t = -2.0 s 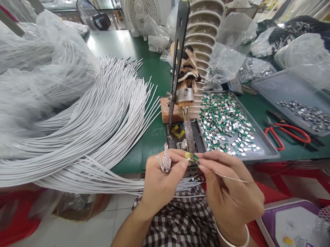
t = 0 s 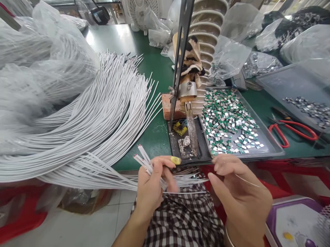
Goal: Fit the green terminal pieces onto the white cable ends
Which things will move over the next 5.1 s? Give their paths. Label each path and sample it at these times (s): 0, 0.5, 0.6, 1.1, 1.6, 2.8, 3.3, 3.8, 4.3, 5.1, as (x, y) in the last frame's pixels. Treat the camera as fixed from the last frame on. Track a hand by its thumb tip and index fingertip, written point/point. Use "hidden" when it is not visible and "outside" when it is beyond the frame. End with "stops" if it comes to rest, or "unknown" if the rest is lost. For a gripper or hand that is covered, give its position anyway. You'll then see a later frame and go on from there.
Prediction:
bunch of white cables: (148, 166) (181, 187) (176, 185) (176, 169) (178, 166) (175, 163) (172, 160) (170, 157) (177, 158) (171, 156)
thin solder wire: (246, 181) (228, 204) (236, 199) hidden hidden (229, 172) (232, 176) (234, 176) (231, 170) (236, 178)
green terminal piece: hidden hidden hidden hidden hidden (199, 159) (200, 157) (200, 155) (199, 158) (193, 153)
left hand: (134, 157)/(148, 168) (179, 212)/(175, 176) (171, 195)/(171, 184) (175, 184)/(173, 179) (171, 178)/(172, 175) (162, 163)/(167, 174) (160, 160)/(165, 169) (161, 158)/(165, 168) (164, 163)/(161, 175) (163, 161)/(160, 170)
right hand: (183, 176)/(191, 179) (163, 189)/(164, 192) (168, 187)/(170, 189) unknown

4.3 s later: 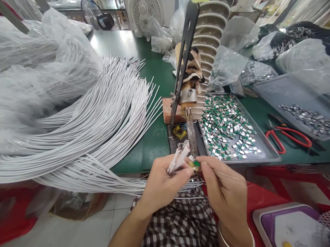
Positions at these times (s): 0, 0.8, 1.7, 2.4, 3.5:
bunch of white cables: (175, 163) (169, 160) (182, 183) (176, 178) (174, 167)
thin solder wire: (227, 176) (231, 183) (243, 191) hidden (228, 181)
green terminal piece: (196, 163) (191, 158) hidden hidden hidden
left hand: (163, 168)/(159, 179) (161, 165)/(158, 174) (161, 182)/(161, 193) (161, 175)/(162, 180) (159, 164)/(161, 175)
right hand: (177, 166)/(170, 163) (181, 176)/(179, 170) (176, 183)/(172, 185) (193, 145)/(189, 145) (178, 169)/(177, 166)

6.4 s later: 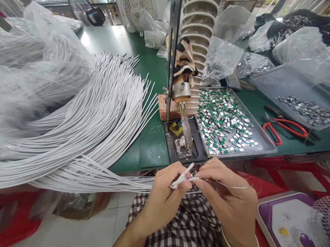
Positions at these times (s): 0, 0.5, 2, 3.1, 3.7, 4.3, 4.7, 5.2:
bunch of white cables: (180, 179) (176, 176) (168, 161) (169, 157) (164, 155) (165, 157) (190, 181) (179, 180)
thin solder wire: (232, 187) hidden (227, 166) (225, 163) (225, 169) (230, 176) (238, 195) (235, 184)
green terminal piece: hidden hidden (194, 158) (193, 155) (190, 153) (189, 154) hidden hidden
left hand: (159, 176)/(159, 188) (163, 178)/(163, 181) (156, 161)/(158, 171) (158, 160)/(158, 170) (159, 159)/(158, 168) (158, 164)/(156, 171) (168, 184)/(168, 190) (162, 179)/(163, 184)
right hand: (168, 181)/(169, 180) (182, 152)/(177, 156) (179, 161)/(174, 157) (177, 160)/(168, 156) (177, 163)/(176, 160) (177, 167)/(173, 160) (172, 181)/(172, 176) (173, 181)/(170, 183)

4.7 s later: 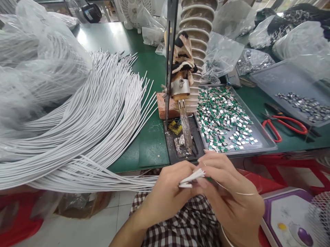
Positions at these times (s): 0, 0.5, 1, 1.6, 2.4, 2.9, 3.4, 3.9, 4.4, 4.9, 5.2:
bunch of white cables: (190, 179) (179, 179) (179, 175) (170, 165) (166, 161) (166, 159) (163, 160) (172, 158) (164, 154) (168, 158) (193, 180)
thin solder wire: (238, 193) (236, 183) (233, 171) (229, 159) (224, 168) (233, 169) (230, 169) (223, 159) (221, 169) (237, 180) (238, 190)
green terminal piece: hidden hidden hidden (199, 156) (193, 156) (195, 157) (193, 156) (194, 155) (189, 150) (190, 154) hidden
left hand: (168, 182)/(168, 189) (162, 178)/(163, 183) (162, 174)/(165, 176) (156, 162)/(158, 170) (157, 161)/(160, 168) (157, 161)/(157, 170) (155, 160)/(158, 168) (160, 161)/(159, 169) (158, 158)/(156, 167) (160, 165)/(157, 173) (168, 181)/(174, 187)
right hand: (172, 180)/(172, 175) (173, 180)/(169, 181) (188, 140)/(191, 144) (176, 156)/(177, 157) (170, 162)/(168, 156) (178, 164)/(174, 158) (175, 165)/(172, 161) (171, 155)/(168, 161) (174, 162)/(172, 157) (183, 171)/(178, 164) (174, 179)/(173, 173)

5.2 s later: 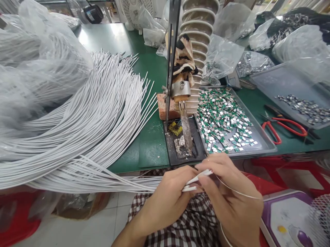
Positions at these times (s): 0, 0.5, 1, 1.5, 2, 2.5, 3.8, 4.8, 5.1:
bunch of white cables: (193, 182) (179, 181) (177, 175) (179, 175) (174, 168) (171, 166) (172, 165) (165, 159) (168, 159)
thin solder wire: (238, 192) (237, 192) (239, 168) (239, 140) (246, 145) (232, 170) (228, 165) (224, 178) (240, 175)
green terminal piece: hidden hidden hidden hidden hidden (194, 157) (195, 160) (187, 154) (189, 154)
left hand: (168, 183)/(174, 189) (164, 181)/(165, 183) (164, 174)/(163, 176) (164, 173)/(166, 173) (157, 166)/(157, 175) (158, 163)/(161, 172) (159, 162)/(160, 171) (158, 160)/(154, 170) (159, 160)/(155, 170)
right hand: (174, 181)/(173, 174) (170, 180)/(167, 179) (181, 156)/(177, 161) (185, 138)/(186, 139) (191, 138)/(191, 142) (168, 163)/(171, 163) (177, 161)/(171, 166) (171, 169)/(170, 164) (182, 164)/(173, 155)

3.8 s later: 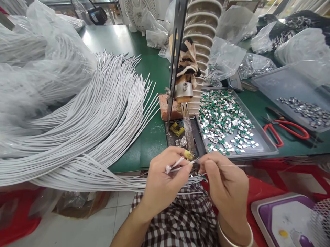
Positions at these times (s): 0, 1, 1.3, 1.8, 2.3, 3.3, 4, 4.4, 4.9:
bunch of white cables: (173, 166) (166, 159) (169, 159) (166, 160) (175, 171) (175, 177) (168, 169) (166, 168) (164, 164)
thin solder wire: (229, 167) (225, 179) (241, 176) (225, 175) (237, 177) (228, 173) (242, 152) (230, 167) (230, 176)
green terminal piece: (196, 161) (188, 155) (191, 155) (188, 155) (198, 166) hidden hidden hidden hidden
green terminal piece: hidden hidden hidden hidden hidden hidden (211, 151) (194, 158) (196, 159)
left hand: (161, 163)/(161, 171) (159, 161)/(155, 170) (160, 161)/(156, 170) (159, 160)/(154, 169) (157, 165)/(163, 174) (162, 172)/(163, 182) (156, 163)/(158, 170) (157, 163)/(160, 170) (156, 159)/(160, 169)
right hand: (178, 162)/(172, 167) (172, 169)/(172, 164) (183, 165)/(174, 156) (175, 168)/(174, 162) (175, 168)/(178, 165) (175, 174)/(172, 185) (186, 146)/(182, 148) (168, 162)/(169, 164) (177, 166)/(174, 161)

